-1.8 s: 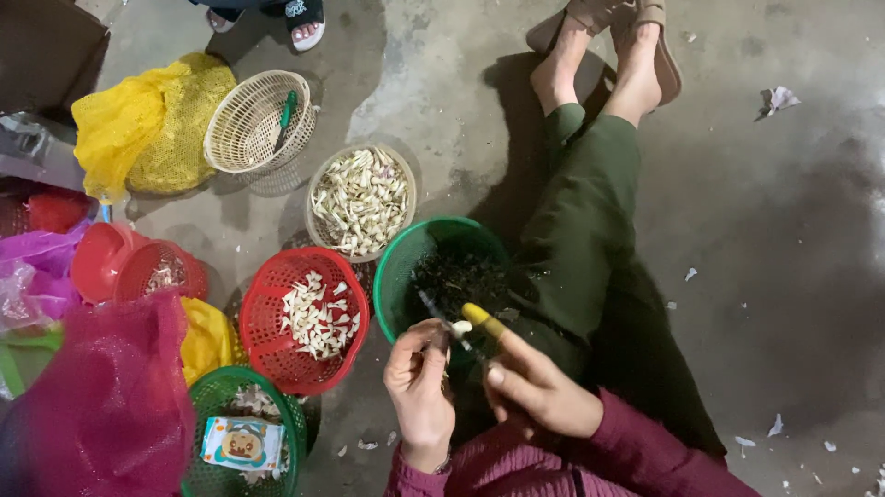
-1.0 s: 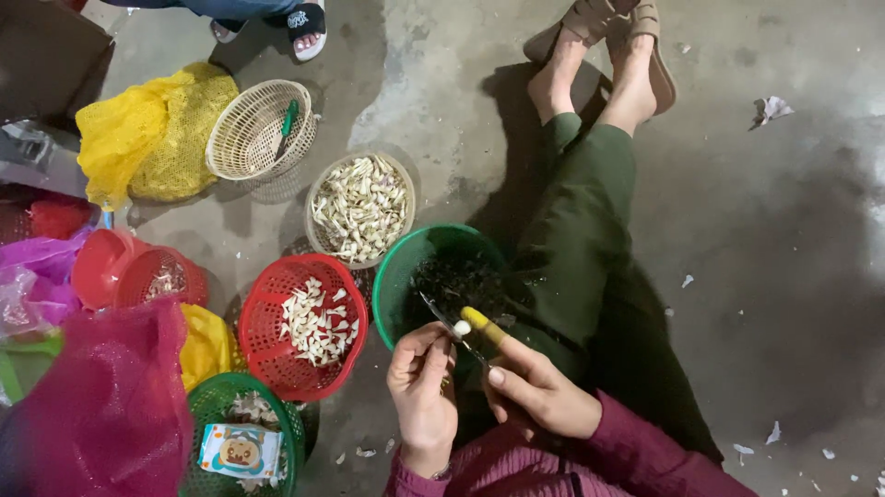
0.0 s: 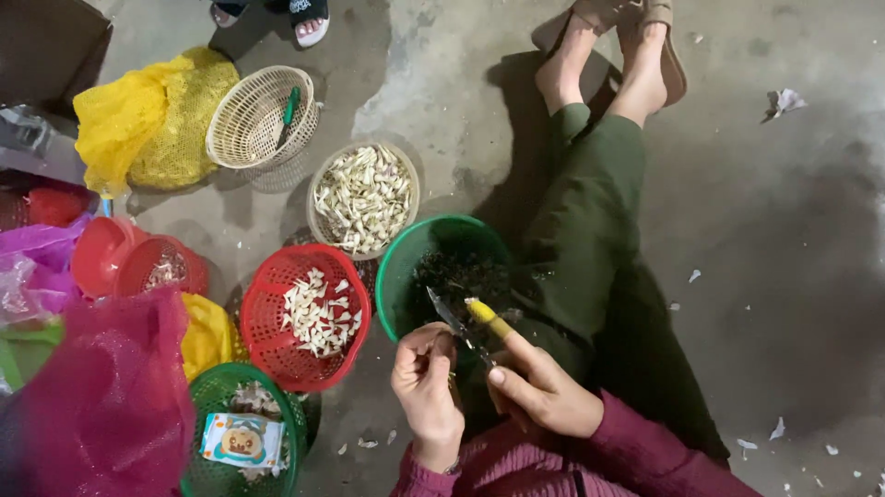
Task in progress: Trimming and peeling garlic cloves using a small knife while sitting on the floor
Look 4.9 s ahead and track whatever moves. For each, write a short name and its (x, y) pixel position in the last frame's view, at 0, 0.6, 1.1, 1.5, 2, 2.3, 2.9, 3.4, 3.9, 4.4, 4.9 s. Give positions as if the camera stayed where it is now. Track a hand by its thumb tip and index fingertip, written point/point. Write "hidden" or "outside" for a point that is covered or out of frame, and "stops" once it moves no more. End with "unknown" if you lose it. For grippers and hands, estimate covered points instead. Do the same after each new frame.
small green-handled knife: (473, 342) (498, 336) (487, 342) (473, 343) (500, 332) (481, 344) (467, 345) (467, 338) (471, 336) (491, 324) (476, 363)
garlic clove: hidden hidden hidden hidden hidden hidden hidden hidden (411, 325) (448, 332) (460, 338)
left hand: (447, 351)/(443, 337) (453, 344)/(451, 335) (451, 333)/(454, 316) (450, 343)/(451, 316) (453, 336)/(449, 324) (454, 342)/(450, 327) (450, 343)/(442, 330) (433, 376)/(432, 369) (408, 346)/(398, 309) (446, 343)/(441, 314) (447, 353)/(446, 335)
right hand: (494, 378)/(479, 310) (507, 352)/(484, 310) (498, 361)/(472, 318) (492, 370)/(480, 311) (506, 357)/(492, 296) (500, 365)/(478, 314) (486, 370)/(468, 313) (480, 351)/(461, 317) (484, 350)/(462, 311) (509, 352)/(497, 297) (497, 391)/(476, 331)

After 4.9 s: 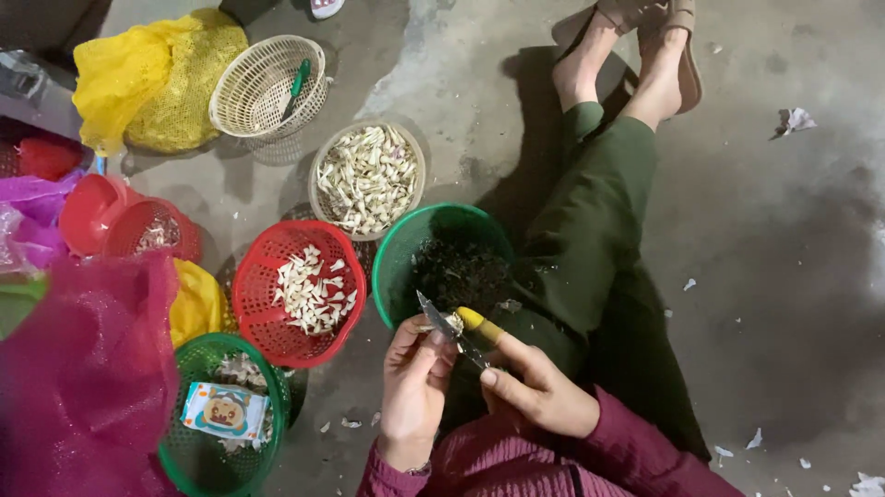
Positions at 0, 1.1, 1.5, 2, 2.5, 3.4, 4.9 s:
small green-handled knife: (466, 349) (471, 348) (481, 322) (463, 354) (469, 352) (463, 352) (470, 350)
garlic clove: (451, 323) (456, 334) (473, 345) (450, 327) (458, 334) (460, 331) (454, 338)
left hand: (436, 337)/(437, 319) (446, 351)/(440, 332) (468, 356)/(467, 341) (440, 355)/(436, 332) (455, 356)/(454, 322) (457, 351)/(454, 320) (447, 350)/(452, 334)
right hand: (485, 379)/(468, 318) (493, 379)/(469, 324) (502, 352)/(485, 308) (482, 382)/(466, 317) (493, 376)/(470, 318) (489, 375)/(470, 315) (490, 377)/(466, 326)

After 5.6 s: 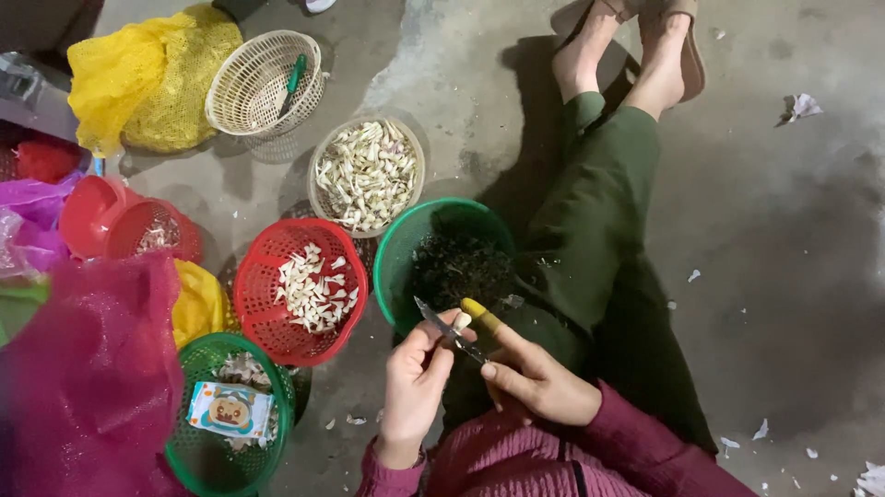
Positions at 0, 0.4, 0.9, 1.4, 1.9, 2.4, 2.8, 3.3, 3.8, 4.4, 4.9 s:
small green-handled knife: (463, 345) (464, 346) (497, 316) (479, 339) (477, 346) (485, 336) (486, 336) (475, 344) (486, 338) stops
left hand: (450, 351)/(460, 315) (450, 351)/(450, 343) (452, 350)/(453, 335) (448, 347)/(453, 337) (446, 346)/(452, 335) (447, 347)/(448, 332) (447, 346)/(449, 331) (445, 342)/(442, 327) (449, 339)/(451, 325) (456, 339)/(450, 315) (447, 338)/(445, 319)
right hand: (489, 373)/(473, 303) (487, 375)/(477, 300) (516, 342)/(500, 286) (503, 359)/(474, 316) (501, 364)/(474, 317) (507, 357)/(484, 304) (506, 354)/(472, 321) (497, 372)/(477, 317) (509, 354)/(473, 322) (509, 350)/(477, 317) (506, 357)/(482, 307)

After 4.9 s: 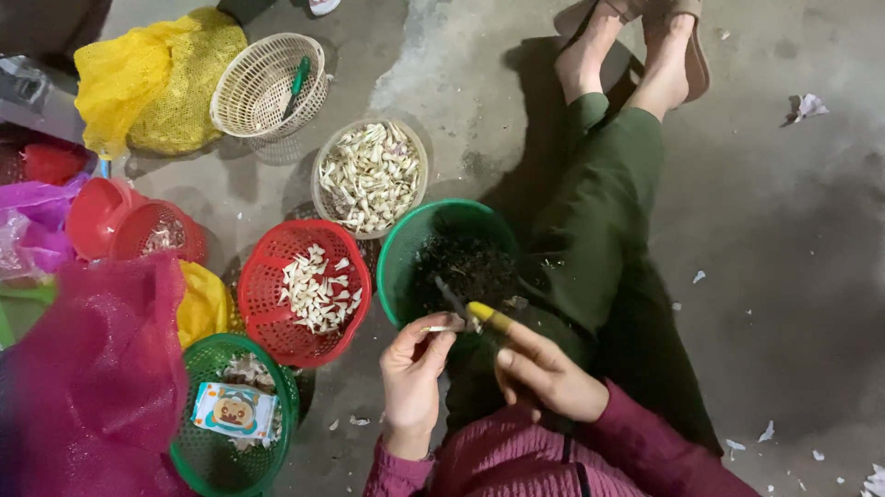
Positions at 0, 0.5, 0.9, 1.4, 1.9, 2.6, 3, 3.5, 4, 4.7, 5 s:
small green-handled knife: (484, 333) (484, 339) (476, 342) (510, 316) (464, 349) (436, 342) (463, 319) (478, 326) (472, 346) (477, 334) (466, 348)
garlic clove: hidden hidden hidden hidden hidden (392, 333) (448, 306) (442, 314) (457, 327) stops
left hand: (447, 339)/(445, 320) (449, 341)/(447, 325) (449, 345)/(444, 330) (449, 336)/(450, 318) (440, 352)/(434, 349) (388, 334)/(380, 299) (450, 328)/(453, 292) (430, 323)/(427, 309) (441, 338)/(443, 323) (452, 347)/(451, 334) (447, 346)/(439, 333)
right hand: (506, 357)/(482, 308) (507, 356)/(474, 324) (502, 364)/(474, 321) (518, 324)/(500, 284) (484, 369)/(465, 323) (456, 360)/(440, 311) (487, 343)/(465, 301) (498, 359)/(486, 297) (492, 378)/(473, 317) (499, 362)/(477, 313) (488, 380)/(473, 314)

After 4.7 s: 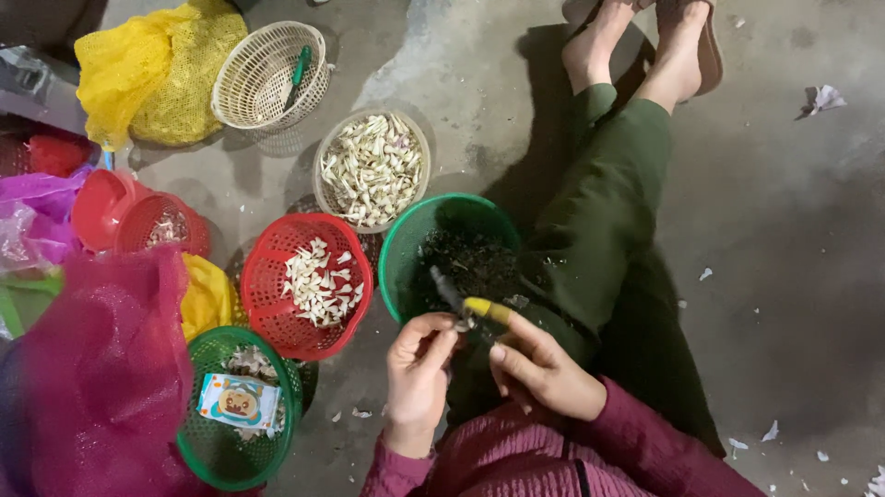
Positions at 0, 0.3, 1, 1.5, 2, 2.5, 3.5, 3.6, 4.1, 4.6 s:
small green-handled knife: (476, 326) (465, 340) (490, 318) (484, 330) (470, 341) (472, 340) (483, 331) (466, 341) (496, 313) (494, 321)
right hand: (498, 354)/(476, 304) (486, 372)/(472, 306) (511, 347)/(489, 295) (505, 351)/(473, 313) (493, 365)/(475, 301) (494, 363)/(478, 300) (507, 359)/(486, 300) (493, 373)/(480, 302) (515, 340)/(494, 293) (514, 344)/(481, 308)

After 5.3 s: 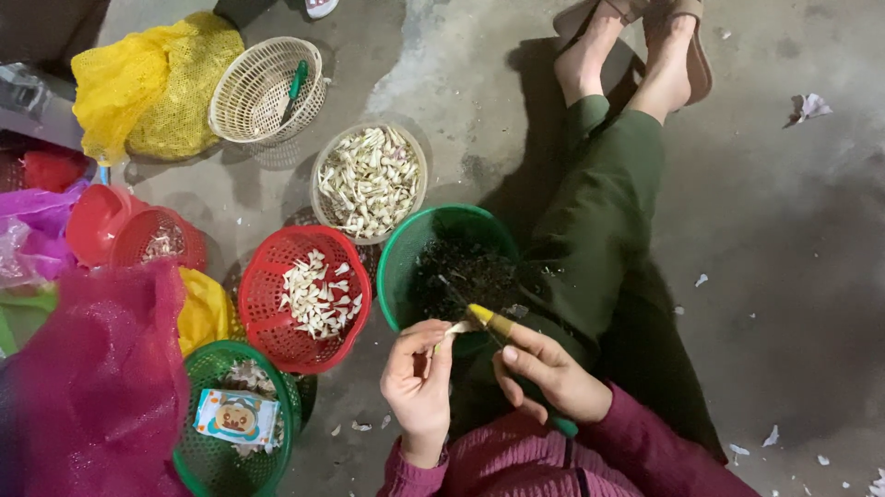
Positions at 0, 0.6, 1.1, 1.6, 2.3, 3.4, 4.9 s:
small green-handled knife: (488, 329) (482, 334) (470, 343) stops
right hand: (507, 352)/(474, 312) (505, 357)/(476, 318) (491, 376)/(475, 312) (494, 371)/(478, 308) (493, 373)/(473, 319) (493, 373)/(480, 303) (499, 369)/(476, 316)

